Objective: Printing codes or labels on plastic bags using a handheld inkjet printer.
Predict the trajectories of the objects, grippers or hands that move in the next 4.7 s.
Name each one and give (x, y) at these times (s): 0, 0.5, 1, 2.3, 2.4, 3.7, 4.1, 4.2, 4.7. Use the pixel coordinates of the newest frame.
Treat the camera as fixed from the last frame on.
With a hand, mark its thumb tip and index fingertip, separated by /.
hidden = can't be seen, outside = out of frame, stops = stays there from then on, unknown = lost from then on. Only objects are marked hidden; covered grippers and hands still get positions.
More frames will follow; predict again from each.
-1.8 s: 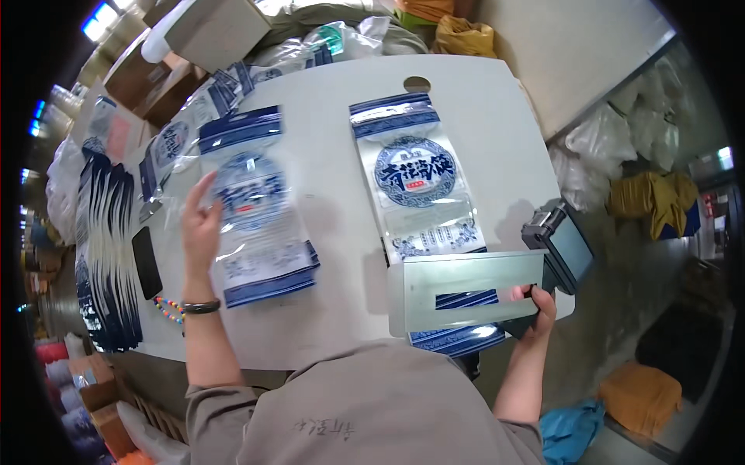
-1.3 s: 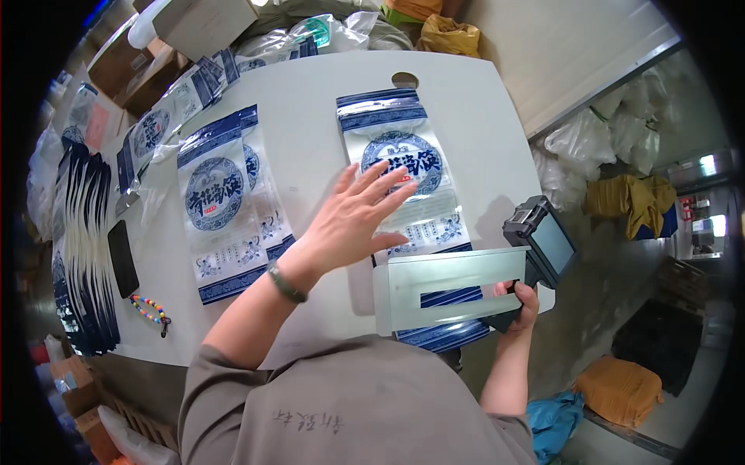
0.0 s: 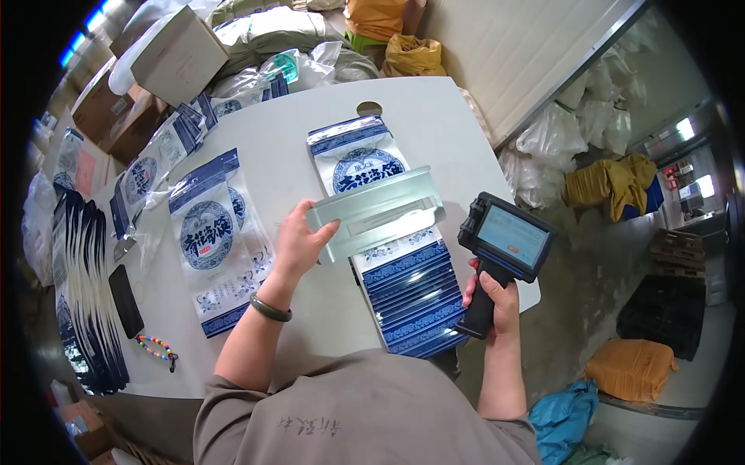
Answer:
black handheld inkjet printer: (505, 246) (457, 222) (390, 228) (503, 232) (509, 230) (504, 234) (505, 236) (500, 235) (472, 225)
slotted metal guide plate: (376, 213) (368, 214) (374, 215) (425, 283) (436, 284) (430, 287) (377, 213) stops
blue and white plastic bag: (372, 189) (372, 189) (372, 189) (360, 202) (366, 196) (205, 252) stops
left hand: (332, 223)/(321, 210) (337, 222)/(322, 210) (342, 223)/(325, 205) (337, 196)/(317, 209) (334, 196)/(317, 198) (383, 282)/(379, 253) (332, 219)/(328, 207) stops
right hand: (484, 273)/(474, 261) (437, 266)/(435, 254) (387, 274)/(394, 275) (489, 270)/(477, 268) (495, 269)/(484, 268) (491, 269)/(477, 258) (505, 256)/(477, 246) (499, 258)/(474, 247) (455, 273)/(454, 260)

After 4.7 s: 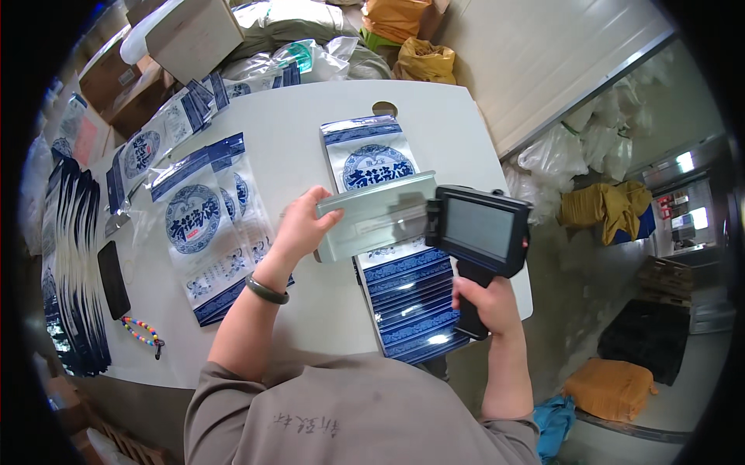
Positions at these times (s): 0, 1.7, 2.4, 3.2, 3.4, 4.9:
black handheld inkjet printer: (478, 237) (506, 247) (501, 244) (509, 249) (502, 246) (486, 200)
slotted metal guide plate: (378, 215) (433, 284) (430, 289) (413, 218) (399, 213) (385, 208)
blue and white plastic bag: (381, 179) (385, 196) (205, 213) (213, 220) stops
blue and white plastic bag: hidden hidden (402, 197) (402, 197) (402, 197) (381, 191)
left hand: (339, 212)/(330, 205) (356, 190)/(331, 198) (182, 210)/(167, 197) (361, 215)/(356, 212) (349, 204)/(345, 202) (344, 223)/(339, 231)
right hand: (457, 283)/(457, 269) (488, 280)/(477, 265) (485, 280)/(474, 267) (519, 266)/(486, 257) (511, 267)/(479, 254) (467, 217)/(454, 209)

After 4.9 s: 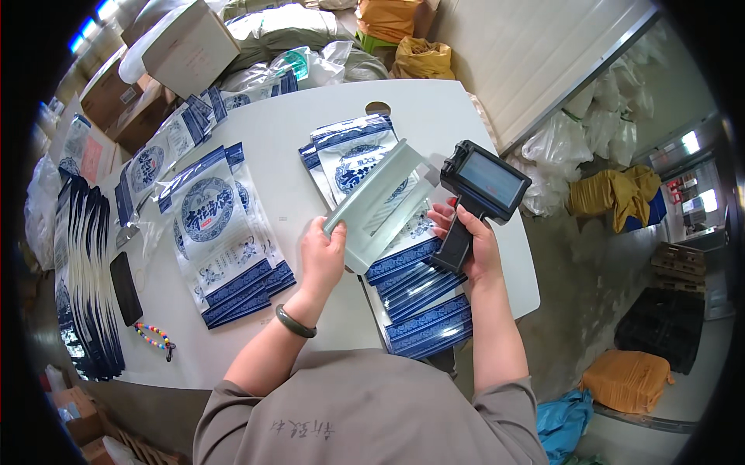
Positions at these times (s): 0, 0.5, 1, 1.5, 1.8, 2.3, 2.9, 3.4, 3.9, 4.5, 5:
black handheld inkjet printer: (482, 191) (509, 211) (479, 215) (456, 210) (413, 216) (423, 205) (505, 229) (513, 240) stops
slotted metal guide plate: (382, 206) (379, 206) (379, 212) (378, 214) (372, 217) (377, 215) (418, 271) (428, 276) (432, 281) (434, 282) (440, 280)
blue and white plastic bag: (374, 189) (377, 188) (377, 188) (377, 188) (377, 188) (377, 188) (377, 188) (374, 203) (370, 200) (209, 222) (271, 216)
left hand: (342, 223)/(338, 232) (336, 204)/(328, 201) (338, 206)/(328, 203) (342, 206)/(328, 208) (344, 207)/(331, 207) (343, 203)/(333, 204) (362, 259)/(353, 253) (344, 211)/(334, 232) (308, 204)/(308, 217) (191, 241)/(167, 230) (237, 231)/(213, 213)
right hand: (463, 209)/(451, 203) (490, 234)/(475, 225) (460, 247)/(451, 241) (436, 253)/(434, 245) (400, 265)/(405, 259) (423, 249)/(430, 250) (483, 264)/(480, 244) (492, 277)/(485, 259) (495, 275)/(487, 261) stops

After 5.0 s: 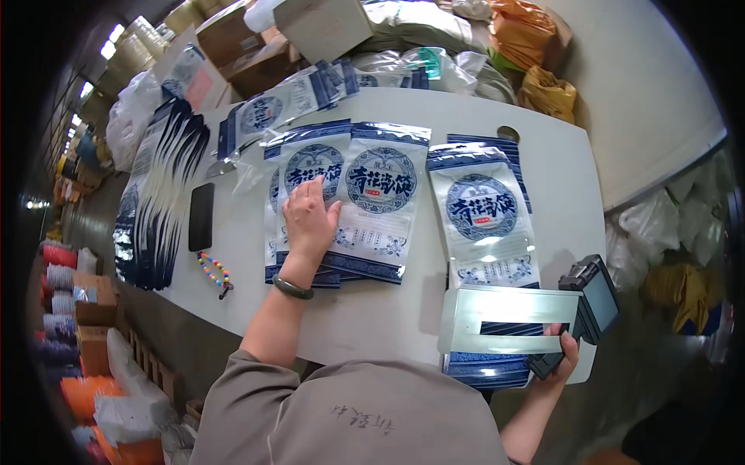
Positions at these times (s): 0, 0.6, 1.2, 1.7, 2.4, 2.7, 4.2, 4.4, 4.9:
black handheld inkjet printer: (589, 305) (590, 304) (587, 304) (588, 305) (588, 304) (617, 329) (605, 282) (599, 296) (582, 310)
slotted metal guide plate: (512, 321) (514, 320) (506, 323) (509, 314) (486, 233) (487, 236) (486, 234) (500, 290) (500, 319)
blue and white plastic bag: (377, 201) (317, 195) stops
blue and white plastic bag: (485, 226) (485, 226) (483, 225) (491, 211) (491, 211) (491, 211) (491, 211) (491, 211) (486, 216)
left hand: (338, 204)/(319, 178) (291, 202)/(276, 189) (469, 264)/(479, 224) (463, 294)/(469, 272) (443, 221)/(436, 204) (446, 223)/(437, 206) (451, 226)/(445, 210) (460, 267)/(459, 247) (464, 207)/(435, 204)
right hand: (568, 336)/(560, 324) (568, 334)/(561, 324) (563, 335)/(556, 318) (565, 333)/(557, 317) (576, 327)/(560, 305) (572, 335)/(576, 309) (577, 285)/(573, 288) (584, 305)/(570, 296) (551, 331)/(549, 317)

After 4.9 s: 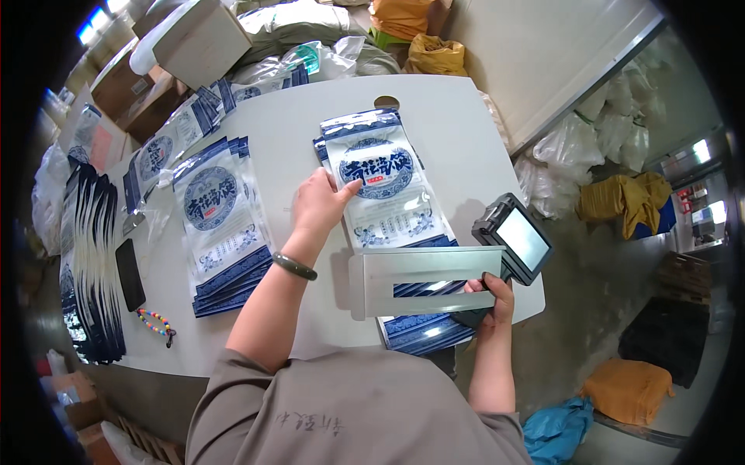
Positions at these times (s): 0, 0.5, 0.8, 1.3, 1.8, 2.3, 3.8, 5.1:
black handheld inkjet printer: (512, 245) (513, 243) (511, 243) (511, 241) (511, 243) (510, 243) (525, 241) (398, 213)
slotted metal guide plate: (431, 280) (431, 283) (427, 286) (437, 284) (437, 286) (428, 287) (395, 202) (375, 209)
blue and white plastic bag: (383, 188) (366, 195) (252, 206) (209, 230) (213, 235) (224, 229) stops
left hand: (358, 187)/(331, 193) (332, 180)/(329, 187) (212, 185)/(193, 168) (174, 225)/(158, 205) (190, 235)/(171, 222) (360, 266)/(355, 222) (349, 190)/(345, 189) (353, 195)/(348, 189)
right hand: (486, 275)/(480, 263) (491, 277)/(481, 267) (488, 277)/(481, 264) (494, 275)/(482, 266) (494, 277)/(483, 266) (491, 277)/(482, 264) (497, 267)/(492, 257) (394, 258)/(401, 249)

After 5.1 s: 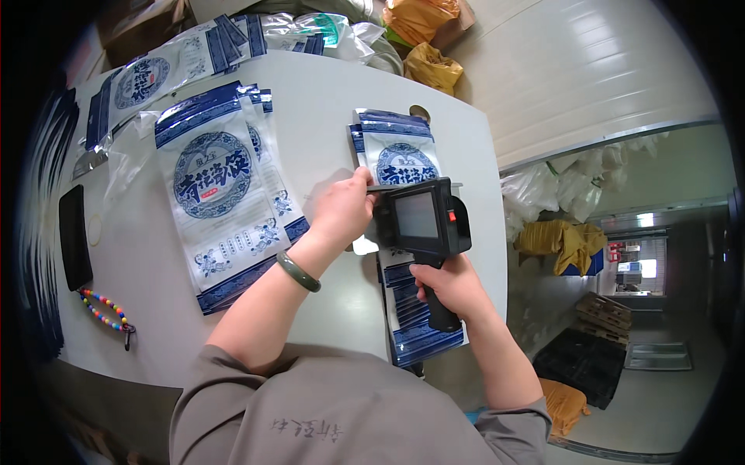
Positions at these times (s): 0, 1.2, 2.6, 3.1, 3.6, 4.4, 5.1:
black handheld inkjet printer: (425, 228) (513, 285) (500, 281) (499, 282) (499, 282) (499, 281) (502, 252)
slotted metal guide plate: (390, 214) (432, 296) (424, 304) (416, 240) (410, 225) (397, 211) (401, 214)
blue and white plastic bag: (406, 180) (406, 193) (210, 199) stops
left hand: (372, 195)/(366, 185) (382, 184)/(350, 187) (380, 230)/(374, 201) (376, 235)/(374, 225) (372, 215)/(370, 196) (359, 201)/(351, 172) (361, 200)/(346, 170)
right hand: (414, 270)/(418, 262) (483, 302)/(478, 298) (480, 304)/(471, 306) (498, 297)/(474, 283) unknown

